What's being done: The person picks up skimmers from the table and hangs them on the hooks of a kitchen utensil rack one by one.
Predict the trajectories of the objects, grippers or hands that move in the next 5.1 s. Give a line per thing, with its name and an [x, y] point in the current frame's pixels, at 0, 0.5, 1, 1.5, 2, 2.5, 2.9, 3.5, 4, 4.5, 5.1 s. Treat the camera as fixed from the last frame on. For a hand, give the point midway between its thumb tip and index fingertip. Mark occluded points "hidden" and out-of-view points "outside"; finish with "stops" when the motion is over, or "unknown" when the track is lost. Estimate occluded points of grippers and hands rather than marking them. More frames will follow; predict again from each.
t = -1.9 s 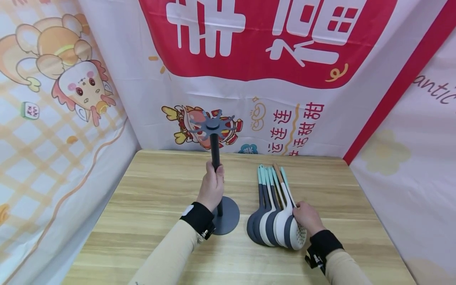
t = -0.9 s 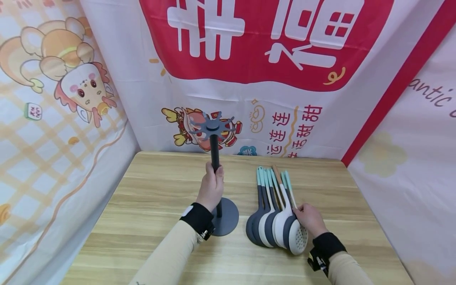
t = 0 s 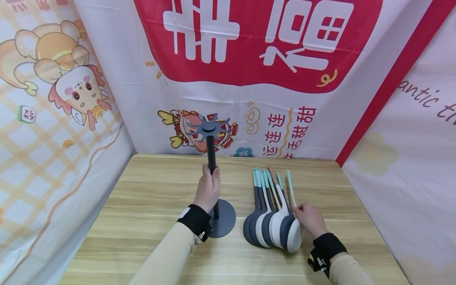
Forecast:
right hand: [292, 211] [291, 210] [290, 209] [288, 207] [285, 205] [283, 205] [282, 204] [280, 204] stops

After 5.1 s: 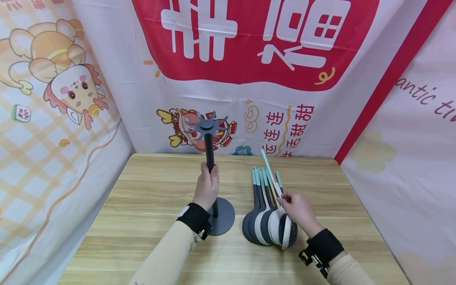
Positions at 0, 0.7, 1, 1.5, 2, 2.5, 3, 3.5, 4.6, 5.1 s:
white skimmer with mint handle: [286, 230] [285, 230] [284, 229] [283, 227] [281, 226] [279, 225] [277, 224] [275, 223] [267, 220] [265, 219]
right hand: [276, 200] [274, 197] [274, 196] [274, 195] [273, 196] [272, 195] [271, 196] [270, 195] [264, 194] [263, 194]

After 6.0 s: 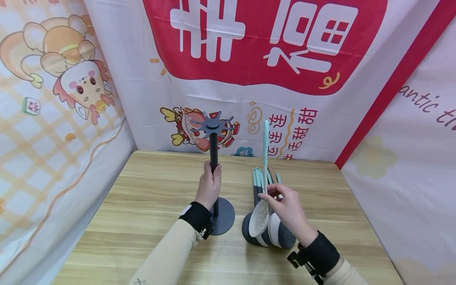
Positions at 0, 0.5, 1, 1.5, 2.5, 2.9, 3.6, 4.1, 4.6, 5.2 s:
white skimmer with mint handle: [259, 217] [255, 215] [252, 216] [250, 218] [249, 218] [250, 218] [247, 219] [244, 218] [239, 214] [236, 211]
right hand: [258, 193] [253, 192] [249, 193] [245, 194] [243, 195] [243, 195] [241, 196] [237, 195] [232, 193] [230, 192]

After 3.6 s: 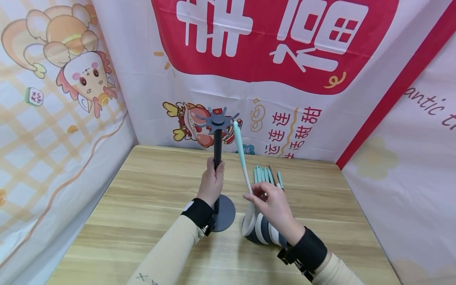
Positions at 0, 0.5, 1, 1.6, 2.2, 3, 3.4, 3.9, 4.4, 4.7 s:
white skimmer with mint handle: [249, 217] [246, 216] [241, 212] [238, 208] [240, 200] [232, 193] [230, 194] [226, 199] stops
right hand: [243, 193] [240, 192] [235, 190] [233, 189] [236, 183] [230, 179] [229, 179] [226, 183] [226, 182] [230, 182]

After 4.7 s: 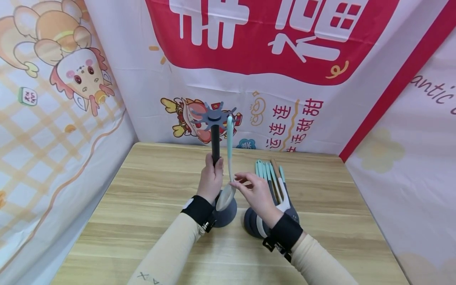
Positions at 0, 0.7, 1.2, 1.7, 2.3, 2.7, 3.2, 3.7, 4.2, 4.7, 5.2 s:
right hand: [229, 179] [245, 183] [258, 185] [272, 187] [281, 190] [282, 193] [282, 194] [283, 195] stops

